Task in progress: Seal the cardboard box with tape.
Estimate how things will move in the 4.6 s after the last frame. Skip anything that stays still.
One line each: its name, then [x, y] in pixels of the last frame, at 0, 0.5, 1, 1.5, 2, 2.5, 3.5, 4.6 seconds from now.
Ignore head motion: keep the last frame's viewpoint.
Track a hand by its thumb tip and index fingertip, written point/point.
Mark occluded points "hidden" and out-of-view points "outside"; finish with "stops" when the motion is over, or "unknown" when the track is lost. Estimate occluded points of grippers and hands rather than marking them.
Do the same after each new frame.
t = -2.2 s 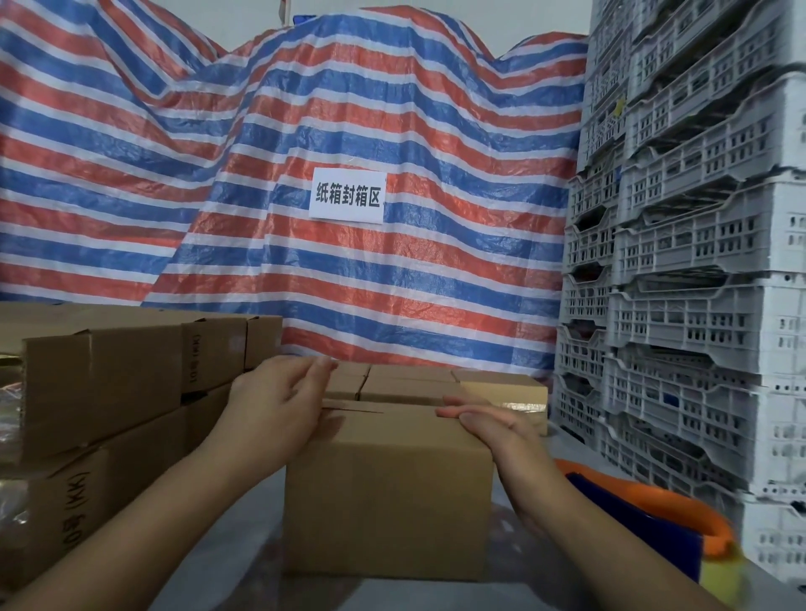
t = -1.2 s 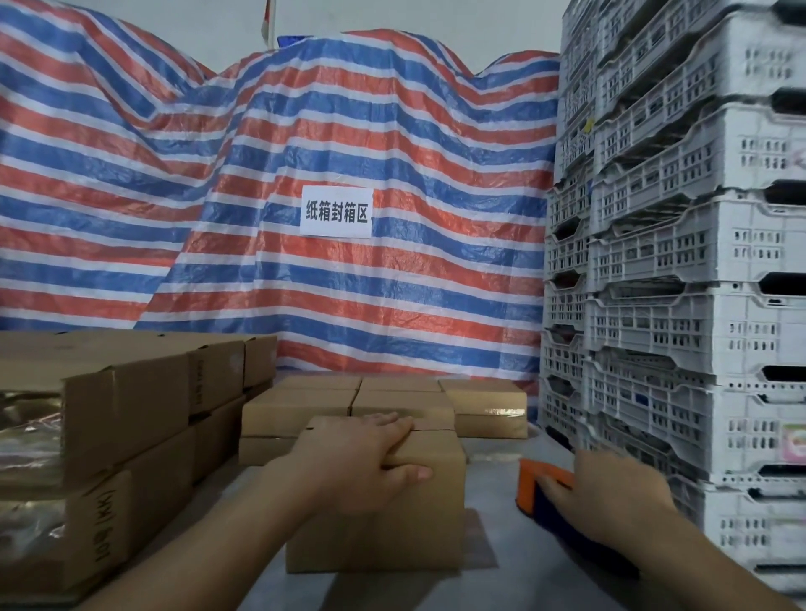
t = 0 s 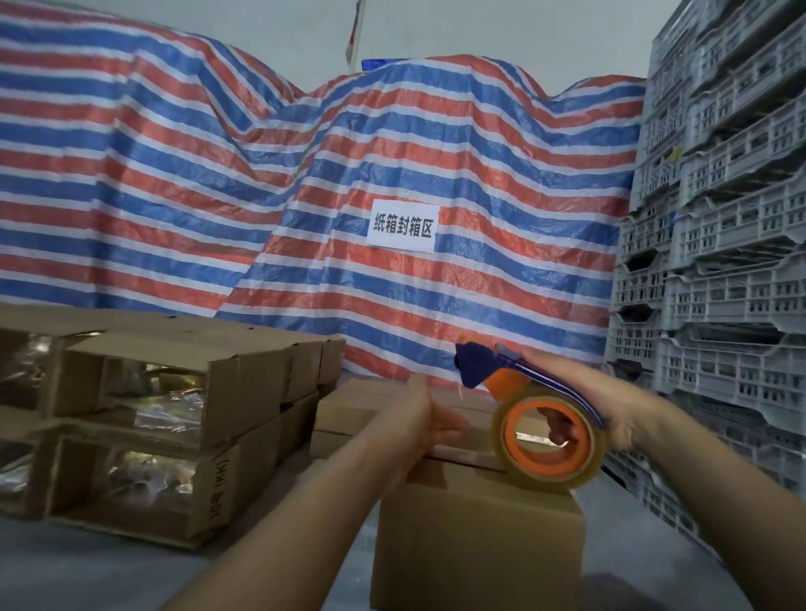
orange and blue tape dispenser: [535, 418] [522, 417] [526, 421] [510, 432] [490, 438] [487, 442] [492, 437] [624, 450]
left hand: [429, 377]/[472, 424] [442, 381]/[450, 389] [416, 405]/[416, 402] [368, 436]/[375, 439] [368, 457]/[373, 458] [386, 474]/[388, 488] [408, 436]/[408, 464] [502, 504]/[491, 444]
right hand: [517, 358]/[516, 396] [503, 359]/[498, 391] [500, 367]/[511, 406] [465, 386]/[479, 411] [456, 393]/[460, 408] [455, 397]/[464, 411] [451, 393]/[461, 410] [550, 405]/[570, 429]

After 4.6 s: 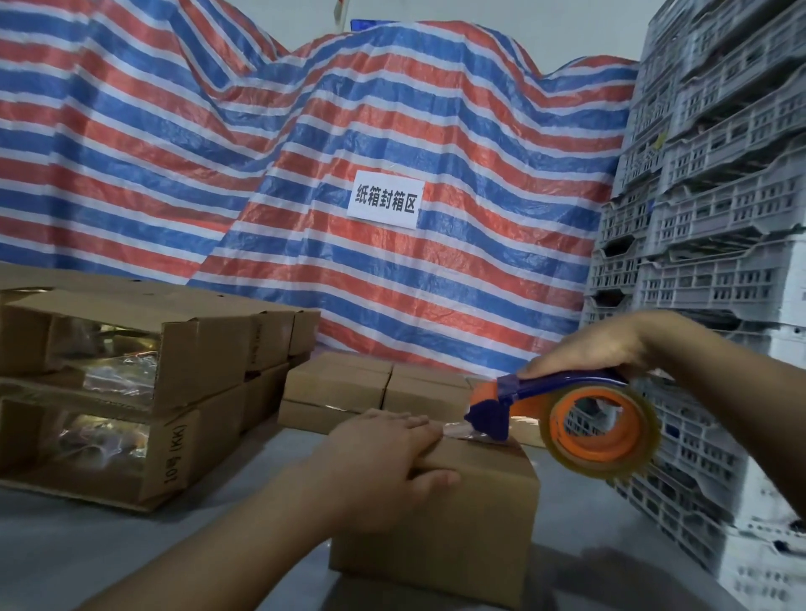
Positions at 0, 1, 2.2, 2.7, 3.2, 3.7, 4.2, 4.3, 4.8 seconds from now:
orange and blue tape dispenser: [573, 418] [655, 473] [609, 536] [641, 558] stops
left hand: [458, 471]/[452, 414] [548, 505]/[517, 429] [547, 509]/[531, 443] [549, 505]/[533, 444] [549, 505]/[532, 448] [555, 508]/[533, 445] [535, 462]/[527, 441] [522, 436]/[523, 409] [386, 444]/[382, 440]
right hand: [512, 377]/[531, 401] [606, 415]/[603, 447] [569, 509]/[627, 537] [573, 420]/[578, 460] [523, 463]/[507, 472] [532, 501]/[524, 480] [522, 484]/[501, 499] [533, 493]/[513, 513] [473, 505]/[496, 459]

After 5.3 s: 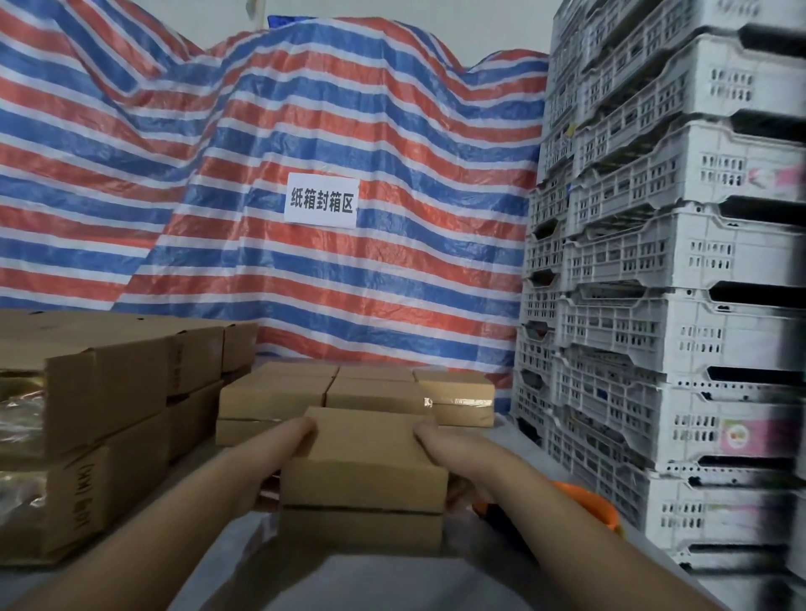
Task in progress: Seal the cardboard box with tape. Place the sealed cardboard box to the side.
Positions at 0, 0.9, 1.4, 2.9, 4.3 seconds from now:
small brown cardboard box: [364, 476] [496, 395] [479, 422] [452, 407] [452, 407]
small brown cardboard box: [69, 391] [69, 391] [69, 391] [69, 391] [10, 387]
left hand: [321, 424]/[309, 451] [487, 389]/[475, 364] [465, 412]/[439, 384] [297, 399]/[278, 431] outside
right hand: [413, 427]/[418, 453] [522, 366]/[511, 373] [521, 393]/[510, 410] [356, 377]/[356, 405] [298, 450]/[303, 479]

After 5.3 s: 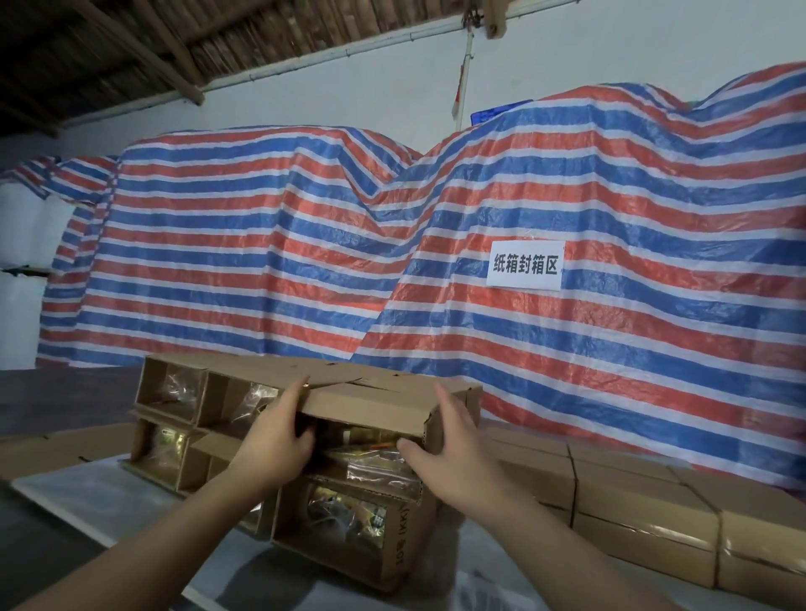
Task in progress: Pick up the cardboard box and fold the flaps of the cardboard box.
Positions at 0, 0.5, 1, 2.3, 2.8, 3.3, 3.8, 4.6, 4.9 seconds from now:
small brown cardboard box: [375, 435] [421, 425] [623, 560] [659, 592] [657, 585] [657, 580] [651, 593] stops
left hand: [310, 429]/[309, 366] [359, 362]/[374, 357] [546, 463]/[574, 471] unknown
right hand: [394, 439]/[430, 374] [495, 385]/[472, 392] [686, 511]/[687, 515] [722, 510]/[702, 503] [723, 510]/[702, 503] [756, 475]/[704, 491] [751, 509]/[739, 525] [752, 499]/[752, 520] [751, 492]/[695, 508]

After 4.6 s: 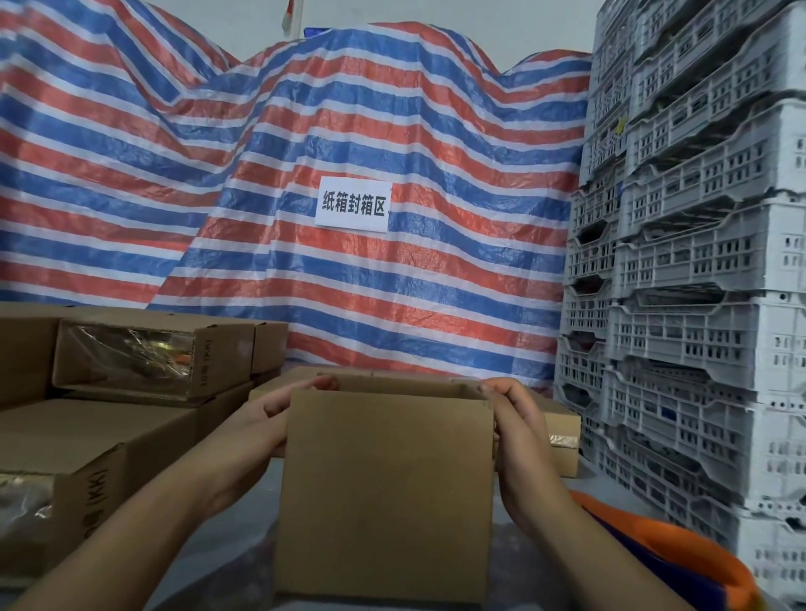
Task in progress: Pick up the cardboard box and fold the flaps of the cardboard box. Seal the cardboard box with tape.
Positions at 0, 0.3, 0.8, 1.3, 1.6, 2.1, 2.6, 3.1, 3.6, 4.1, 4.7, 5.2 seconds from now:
orange and blue tape dispenser: [667, 554] [667, 554] [667, 554] [667, 554] [667, 554] [667, 554] [667, 554] [667, 554] [647, 570] [618, 565] [448, 350] [396, 378]
small brown cardboard box: [387, 491] [385, 494] [386, 490] [387, 494] [386, 496] [386, 506] [381, 507] [381, 513] [380, 511] [382, 514] stops
left hand: [322, 403]/[336, 379] [324, 398]/[341, 383] [297, 364]/[329, 373] [320, 418]/[320, 379] [318, 418]/[328, 379] [319, 418]/[316, 433] [460, 466]/[445, 419] [457, 481]/[433, 416] [455, 443]/[431, 410] [413, 369]/[410, 379] [342, 328]/[380, 390] [341, 338]/[361, 353]
right hand: [478, 384]/[473, 402] [478, 379]/[439, 403] [476, 379]/[430, 428] [445, 425]/[445, 393] [446, 420]/[439, 383] [444, 423]/[433, 422] [441, 416]/[431, 421] [480, 386]/[450, 410] [559, 488]/[596, 494] [574, 522]/[609, 557] [443, 285]/[442, 331] [388, 305]/[409, 351]

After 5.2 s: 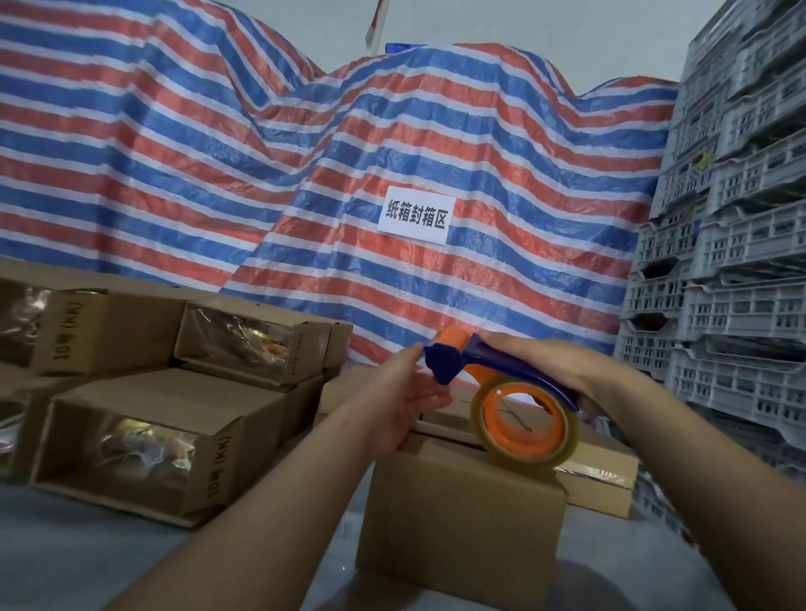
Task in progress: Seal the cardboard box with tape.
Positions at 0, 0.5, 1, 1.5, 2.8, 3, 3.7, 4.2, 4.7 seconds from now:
orange and blue tape dispenser: [508, 401] [509, 398] [518, 398] [520, 404] [493, 411] [494, 410] [505, 405] [580, 436] [591, 434]
left hand: [431, 351]/[444, 367] [424, 385]/[430, 379] [414, 372]/[420, 379] [371, 379]/[382, 388] [373, 435]/[368, 462] [355, 435]/[356, 465] [402, 413]/[393, 445] [391, 401]/[386, 442] [491, 478]/[471, 434]
right hand: [479, 329]/[490, 371] [479, 330]/[484, 357] [481, 337]/[490, 366] [466, 348]/[477, 372] [434, 365]/[448, 380] [434, 367]/[443, 381] [448, 360]/[476, 381] [498, 384]/[534, 406] [512, 378]/[546, 408]

